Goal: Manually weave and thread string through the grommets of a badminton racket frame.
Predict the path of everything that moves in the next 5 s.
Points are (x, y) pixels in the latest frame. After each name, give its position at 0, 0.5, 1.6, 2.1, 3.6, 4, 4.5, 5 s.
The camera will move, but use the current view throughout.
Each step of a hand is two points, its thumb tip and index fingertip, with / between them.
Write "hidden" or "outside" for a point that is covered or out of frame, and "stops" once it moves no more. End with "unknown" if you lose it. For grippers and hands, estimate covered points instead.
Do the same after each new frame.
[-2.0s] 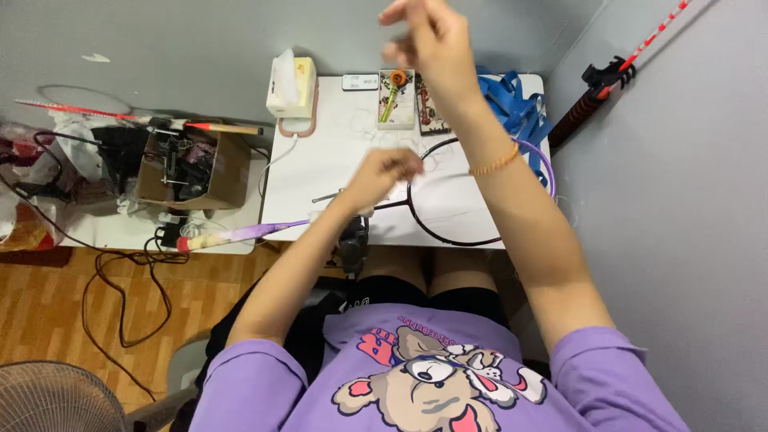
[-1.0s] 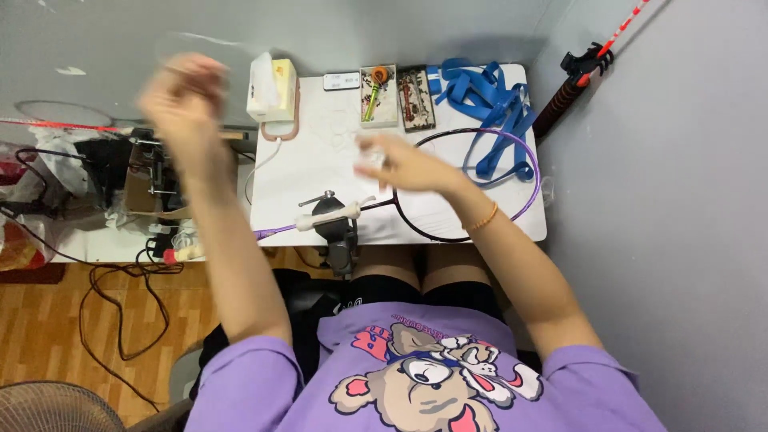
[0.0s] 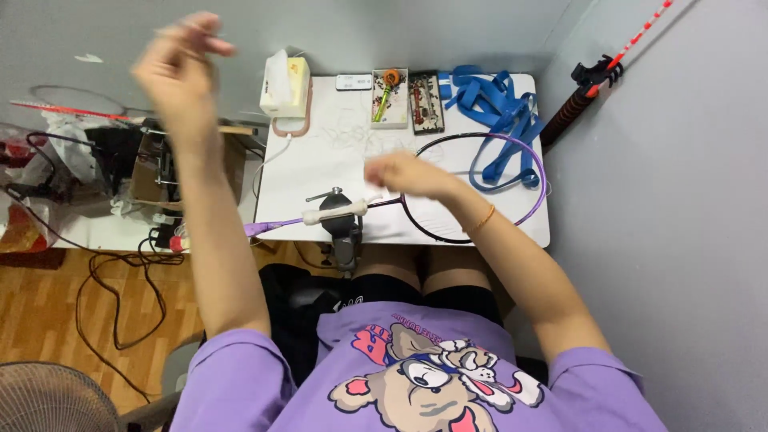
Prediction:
thin white racket string: (358, 150) (382, 128) (382, 233) (391, 234) (385, 248) stops
left hand: (196, 29)/(210, 23) (359, 162)/(377, 161) (386, 220)/(389, 206) (389, 231)/(391, 225) (391, 222)/(391, 216) (391, 225)/(393, 219) stops
right hand: (370, 176)/(377, 186) (387, 33)/(384, 19) (394, 266)/(390, 261) (386, 266)/(381, 258) (396, 265)/(399, 263) stops

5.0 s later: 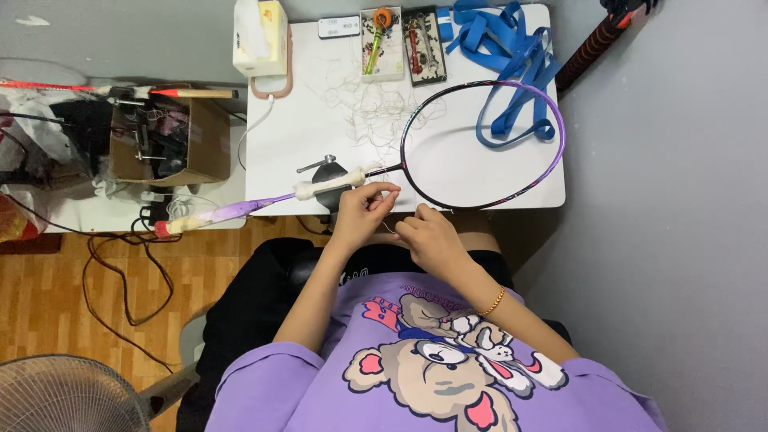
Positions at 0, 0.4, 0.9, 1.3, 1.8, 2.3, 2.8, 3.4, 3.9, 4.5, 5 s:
thin white racket string: (389, 223) (390, 223) (390, 220) (396, 214) (393, 219) (395, 214) (403, 205) (402, 197) (408, 196) (410, 194) (421, 167)
left hand: (394, 196)/(397, 190) (396, 198)/(399, 191) (400, 193)/(401, 186) (403, 195)/(402, 188) (401, 194)/(401, 190) (404, 192)/(403, 188) (409, 187)/(404, 186) (399, 177)/(391, 173) (413, 175)/(408, 176) (406, 173)/(395, 172) (428, 130)/(433, 146)
right hand: (400, 238)/(404, 236) (400, 239)/(406, 237) (397, 239)/(406, 237) (401, 240)/(405, 236) (398, 239)/(406, 238) (400, 240)/(403, 239) (403, 241)/(402, 238) (406, 241)/(404, 238) (416, 238)/(398, 226) (416, 241)/(408, 236) (411, 242)/(407, 241)

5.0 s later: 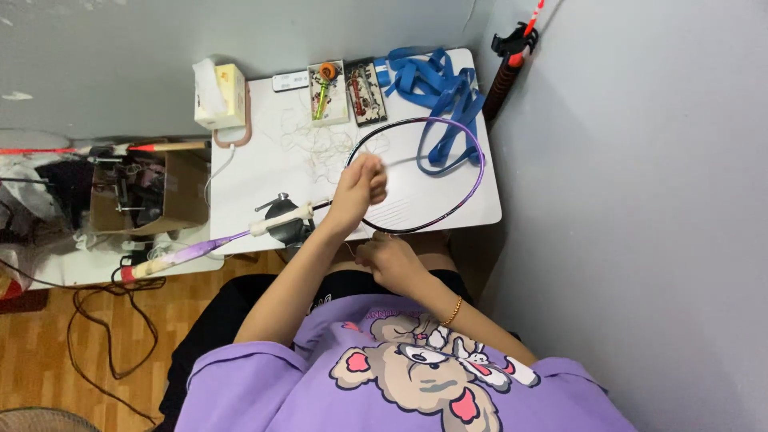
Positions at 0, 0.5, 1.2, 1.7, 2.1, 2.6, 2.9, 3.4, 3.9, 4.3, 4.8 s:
thin white racket string: (370, 192) (395, 165) (403, 165) (370, 176) (358, 181) (365, 186) (364, 190) (364, 193) (382, 176) (381, 164) (389, 168)
left hand: (372, 159)/(378, 172) (398, 132)/(403, 143) (415, 141)/(420, 147) (364, 183)/(372, 168) (345, 189)/(348, 185) (347, 211)/(348, 208) (348, 213)/(347, 211) (338, 214)/(339, 214) (346, 209)/(344, 195) (331, 191)/(341, 181) (343, 200)/(342, 193)
right hand: (367, 262)/(363, 261) (372, 257)/(363, 257) (371, 259)/(355, 252) (365, 185)/(362, 192) (373, 168)/(372, 187) (387, 154)/(377, 171) (388, 156)/(383, 178) (394, 156)/(387, 176) (423, 131)/(415, 150) (403, 137)/(406, 132) (472, 102)/(479, 105)

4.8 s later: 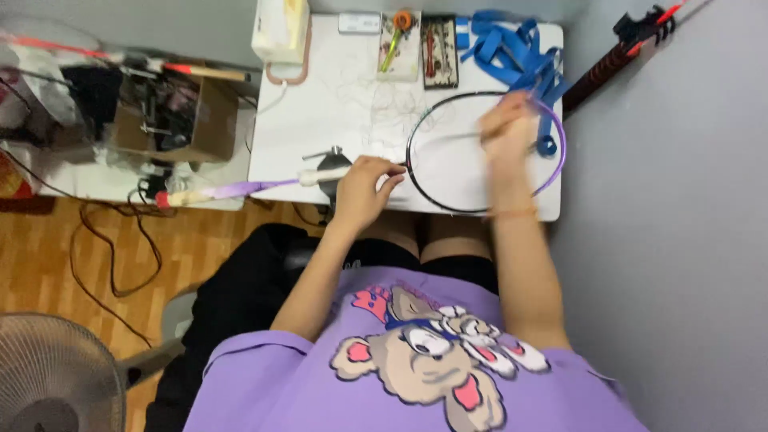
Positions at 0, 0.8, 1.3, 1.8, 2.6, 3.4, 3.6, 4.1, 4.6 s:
thin white racket string: (444, 150) (477, 161) (515, 171) (514, 174) (516, 175) (514, 174) (514, 174) (523, 170) (498, 136)
left hand: (401, 178)/(401, 171) (414, 175)/(414, 162) (474, 179)/(492, 169) (466, 180)/(487, 151) (476, 182)/(489, 162) (477, 187)/(488, 164) (472, 187)/(486, 164) (464, 196)/(483, 174) (492, 134)/(492, 111)
right hand: (552, 98)/(562, 103) (635, 95)/(616, 108) (621, 134)/(631, 140) (600, 145)/(616, 146) (628, 137)/(620, 133) (625, 139)/(618, 131) (625, 139)/(617, 131) (647, 127)/(635, 117) (545, 120)/(511, 119)

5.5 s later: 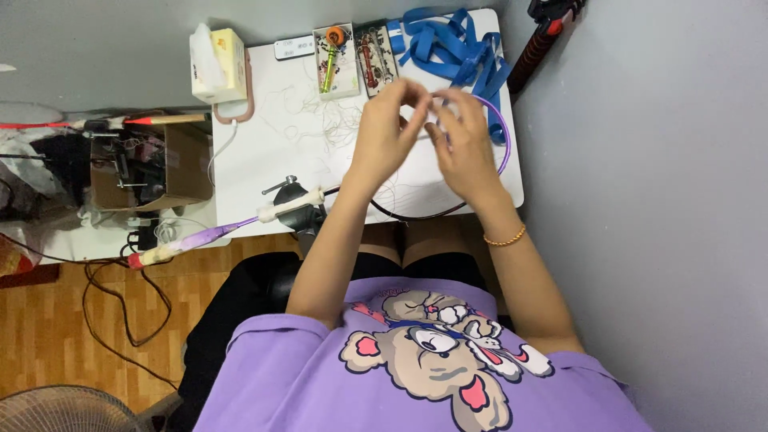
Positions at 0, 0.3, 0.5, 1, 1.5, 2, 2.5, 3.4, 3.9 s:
thin white racket string: (430, 108) (387, 118) (476, 139) (500, 147) stops
left hand: (428, 103)/(424, 99) (380, 26)/(381, 26) (486, 121)/(489, 114) (495, 143)/(498, 140) stops
right hand: (430, 125)/(430, 109) (526, 138)/(535, 117) (513, 162)/(512, 148) (514, 160)/(506, 149) stops

